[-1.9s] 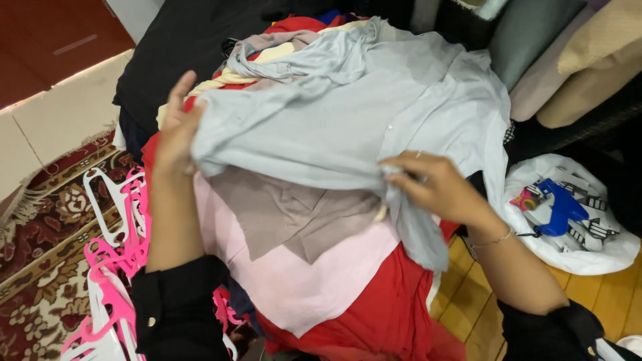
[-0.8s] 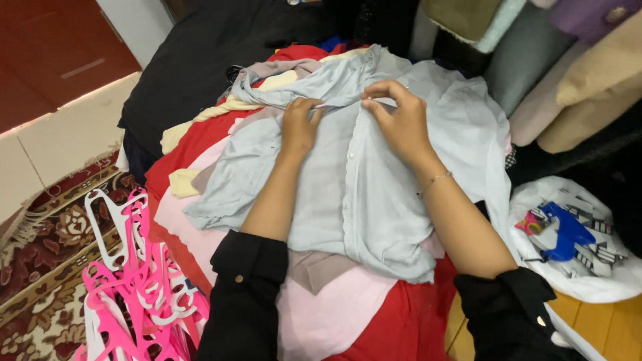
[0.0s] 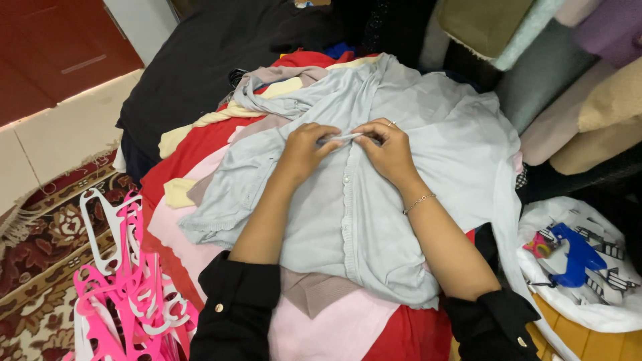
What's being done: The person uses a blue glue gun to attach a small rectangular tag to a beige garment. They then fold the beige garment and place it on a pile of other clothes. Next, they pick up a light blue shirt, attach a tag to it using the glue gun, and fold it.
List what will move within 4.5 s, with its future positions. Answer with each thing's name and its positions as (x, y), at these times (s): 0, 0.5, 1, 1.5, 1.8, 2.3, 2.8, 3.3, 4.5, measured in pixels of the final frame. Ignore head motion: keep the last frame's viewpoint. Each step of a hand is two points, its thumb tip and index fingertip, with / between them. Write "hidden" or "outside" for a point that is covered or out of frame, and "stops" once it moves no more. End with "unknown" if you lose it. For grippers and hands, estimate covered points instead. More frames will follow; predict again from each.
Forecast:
left hand: (340, 143)/(341, 131) (335, 141)/(345, 132) (349, 143)/(347, 122) (349, 150)/(354, 122) (348, 149)/(351, 116) (352, 149)/(359, 136) (353, 146)/(357, 136) (310, 169)/(319, 141) (322, 162)/(321, 134)
right hand: (356, 138)/(355, 130) (356, 136)/(361, 117) (354, 143)/(365, 125) (350, 149)/(361, 122) (351, 148)/(356, 136) (356, 138)/(360, 136) (359, 135)/(363, 137) (343, 191)/(338, 178) (320, 163)/(321, 145)

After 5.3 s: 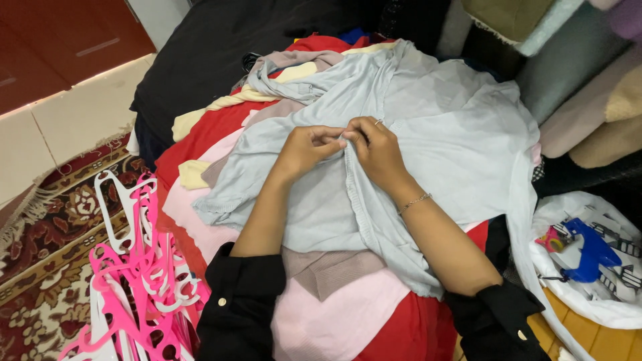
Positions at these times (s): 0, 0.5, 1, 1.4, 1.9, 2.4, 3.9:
small black thread snips: hidden (366, 127) (360, 137) (355, 145) (348, 156) hidden hidden
left hand: (345, 146)/(346, 130) (301, 157)/(304, 152) (302, 149)/(306, 145) (300, 143)/(304, 138) (320, 169)/(318, 155) (281, 186)/(275, 168) (217, 225)/(214, 210)
right hand: (345, 132)/(348, 133) (348, 126)/(353, 126) (378, 232)/(357, 221) (336, 149)/(334, 139) (326, 155)/(326, 148) (305, 251)/(305, 225) (289, 340)/(287, 311)

